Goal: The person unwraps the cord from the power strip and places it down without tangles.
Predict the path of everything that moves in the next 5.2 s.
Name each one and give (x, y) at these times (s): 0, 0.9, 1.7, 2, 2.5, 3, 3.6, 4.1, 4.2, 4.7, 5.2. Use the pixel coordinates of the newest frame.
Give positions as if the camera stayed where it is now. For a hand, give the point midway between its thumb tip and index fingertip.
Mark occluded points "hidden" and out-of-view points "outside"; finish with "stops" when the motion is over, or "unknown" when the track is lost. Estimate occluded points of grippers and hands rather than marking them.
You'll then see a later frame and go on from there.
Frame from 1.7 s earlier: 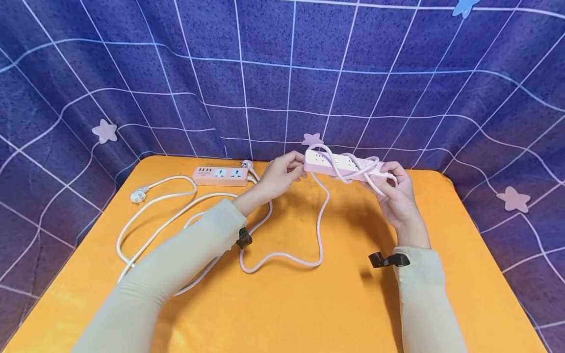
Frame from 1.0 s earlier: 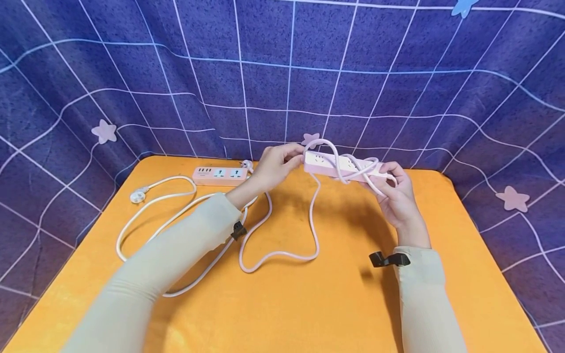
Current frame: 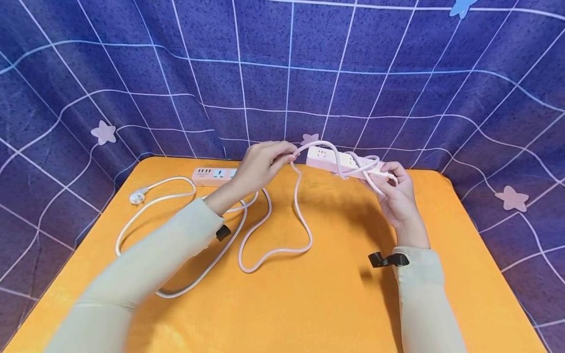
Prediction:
pale pink power strip with cord: (348, 166) (348, 163) (347, 164) (347, 165) (346, 165) (346, 165) (345, 165) (344, 168) (343, 169) (341, 170) (335, 176)
left hand: (291, 156) (279, 182) (273, 189) (277, 187) (292, 179) (300, 176) (297, 177) (290, 168) (289, 166) (291, 154) (289, 144)
right hand: (370, 174) (370, 174) (370, 174) (370, 175) (369, 175) (369, 175) (368, 175) (367, 177) (367, 178) (365, 179) (362, 183)

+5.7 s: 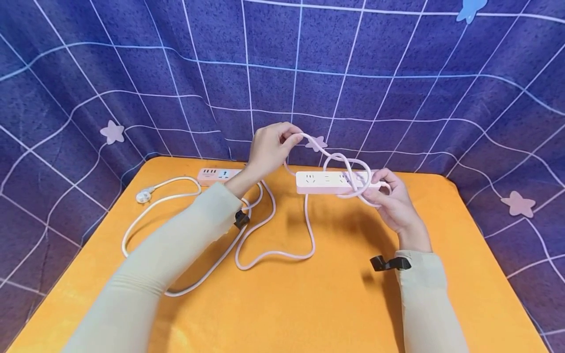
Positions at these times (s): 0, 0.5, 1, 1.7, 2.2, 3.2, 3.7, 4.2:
pale pink power strip with cord: (335, 182) (340, 177) (348, 174) (352, 171) (351, 171) (349, 171) stops
left hand: (297, 134) (292, 117) (281, 130) (267, 169) (266, 201) (266, 198) (292, 196) (316, 216)
right hand: (363, 190) (364, 185) (369, 181) stops

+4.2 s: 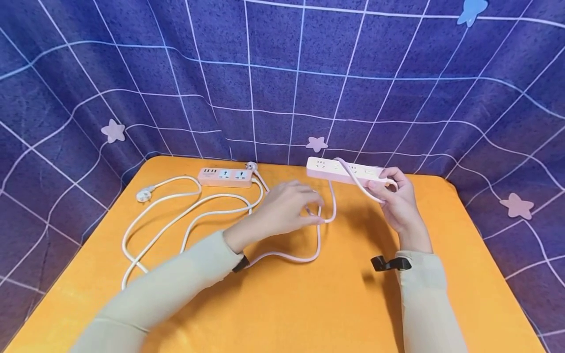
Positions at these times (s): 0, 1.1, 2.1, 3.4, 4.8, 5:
left hand: (317, 216) (319, 220) (306, 185) (295, 143) (285, 196) (290, 211)

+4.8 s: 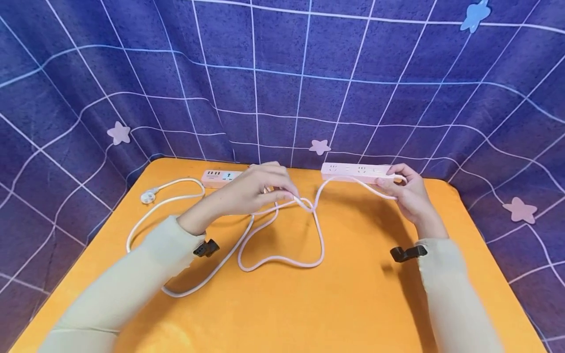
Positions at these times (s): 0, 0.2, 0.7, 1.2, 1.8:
left hand: (289, 199) (294, 213) (334, 249) (347, 265) (348, 282)

